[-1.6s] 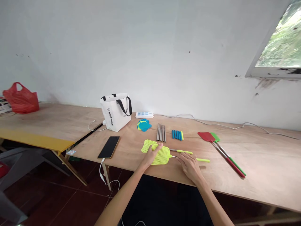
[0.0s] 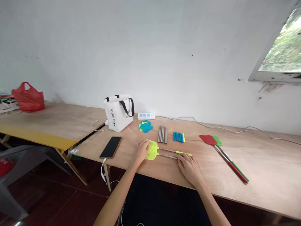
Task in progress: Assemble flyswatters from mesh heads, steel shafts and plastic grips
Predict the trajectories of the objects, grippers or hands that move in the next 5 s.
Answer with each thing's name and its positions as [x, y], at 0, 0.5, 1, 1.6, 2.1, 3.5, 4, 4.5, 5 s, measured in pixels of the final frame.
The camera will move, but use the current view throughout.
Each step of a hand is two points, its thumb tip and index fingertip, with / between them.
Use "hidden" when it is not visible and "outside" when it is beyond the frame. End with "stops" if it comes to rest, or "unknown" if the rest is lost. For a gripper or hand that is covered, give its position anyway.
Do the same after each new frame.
left hand: [149, 145]/[153, 143] [172, 160]/[171, 165] stops
right hand: [180, 159]/[175, 157] [175, 163]/[174, 165] stops

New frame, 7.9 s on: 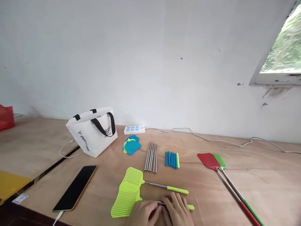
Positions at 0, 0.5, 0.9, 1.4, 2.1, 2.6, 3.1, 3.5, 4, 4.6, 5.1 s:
yellow mesh flyswatter head: [126, 201] [126, 201] [128, 199] [134, 176] [102, 174] [81, 175] [123, 197] [132, 184] [109, 177] [83, 174] [69, 185]
steel shaft with yellow grip: [165, 204] [165, 204] [168, 207] [167, 210] [160, 206] [164, 199] [171, 223] [165, 218] [166, 200] [174, 195] [170, 203]
left hand: [159, 206]/[156, 218] [157, 206]/[157, 216] [161, 208]/[158, 220] [154, 197]/[165, 195] [122, 184]/[129, 187] [107, 175]/[118, 180] [154, 208]/[168, 202] [156, 200]/[167, 208] [135, 183]/[145, 190] [115, 172]/[124, 179] [114, 174]/[118, 192]
right hand: [166, 206]/[161, 203] [166, 205]/[162, 201] [167, 205]/[166, 211] [167, 211]/[163, 198] [175, 210]/[174, 211] [200, 206]/[197, 203] [165, 214]/[159, 212] [163, 215]/[163, 220] [186, 205]/[186, 207] [221, 207]/[219, 201] [222, 217]/[218, 211]

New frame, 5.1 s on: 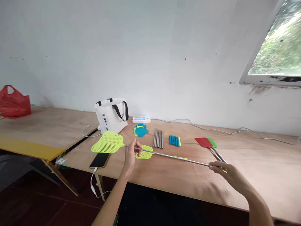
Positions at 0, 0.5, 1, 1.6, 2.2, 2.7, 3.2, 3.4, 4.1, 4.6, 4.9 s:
yellow mesh flyswatter head: [108, 143] [107, 144] [105, 146] [109, 148] [132, 164] [148, 141] [151, 142] [150, 142] [148, 150] [139, 164] [139, 165]
steel shaft with yellow grip: [176, 158] [177, 158] [177, 160] [169, 161] [170, 173] [172, 159] [175, 161] [174, 163] [174, 161] [172, 168] [169, 168]
left hand: [136, 139]/[140, 151] [135, 140]/[139, 152] [133, 141]/[138, 157] [139, 146]/[148, 156] [161, 160]/[176, 170] [169, 157]/[174, 158] [169, 157]/[172, 153] [168, 156]/[172, 158] [166, 154]/[169, 161] [173, 170]/[172, 176] [166, 171]/[169, 170]
right hand: [210, 167]/[208, 168] [211, 168]/[210, 168] [211, 168]/[210, 169] [193, 165]/[193, 171] [164, 170]/[160, 174] [174, 162]/[170, 162] [176, 162]/[173, 163] [174, 165]/[172, 167] [177, 164]/[177, 166] [172, 166]/[168, 166] [182, 161]/[178, 157]

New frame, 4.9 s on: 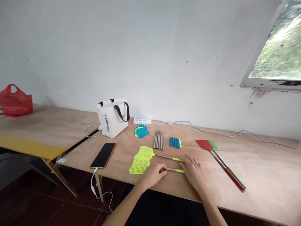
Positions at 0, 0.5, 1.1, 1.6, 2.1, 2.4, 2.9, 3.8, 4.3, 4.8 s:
yellow mesh flyswatter head: [140, 165] [141, 164] [143, 155] [146, 151] stops
steel shaft with yellow grip: [170, 169] [171, 169] [173, 165] [174, 164] [174, 159] stops
yellow telescopic flyswatter: [163, 156] [166, 157] [175, 140] [174, 142] [173, 142] [175, 142] [162, 151] [157, 154] [151, 157] [150, 154]
left hand: [166, 172]/[169, 172] [164, 174]/[170, 172] [168, 169]/[170, 167] [169, 169]/[172, 166] [172, 169]/[176, 161] [172, 164]/[175, 161] [157, 148]/[163, 147] [149, 146]/[154, 150] [148, 147]/[156, 159] [139, 144]/[143, 155]
right hand: [182, 163]/[179, 158] [184, 160]/[182, 162] [200, 155]/[199, 153] [200, 155]/[199, 153] [198, 155]/[198, 153] [201, 155]/[200, 153] [190, 161]/[188, 160] [178, 167]/[177, 172] [178, 169]/[173, 168] [183, 167]/[182, 171]

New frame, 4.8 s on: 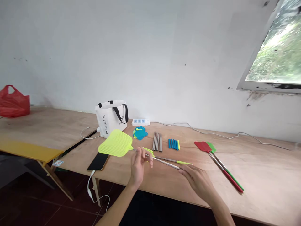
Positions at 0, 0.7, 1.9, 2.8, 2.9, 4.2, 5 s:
yellow telescopic flyswatter: [149, 156] [147, 155] [159, 164] [148, 156] [148, 155] [143, 153] [149, 151]
left hand: [138, 146]/[142, 158] [121, 141]/[131, 145] [163, 159]/[170, 169] [139, 146]/[144, 153] [135, 144]/[140, 151] [98, 139]/[103, 138] [107, 137]/[112, 136]
right hand: [182, 170]/[181, 174] [195, 170]/[195, 175] [167, 172]/[166, 177] [169, 171]/[170, 178] [172, 169]/[173, 176] [202, 167]/[201, 169] [206, 168]/[207, 169]

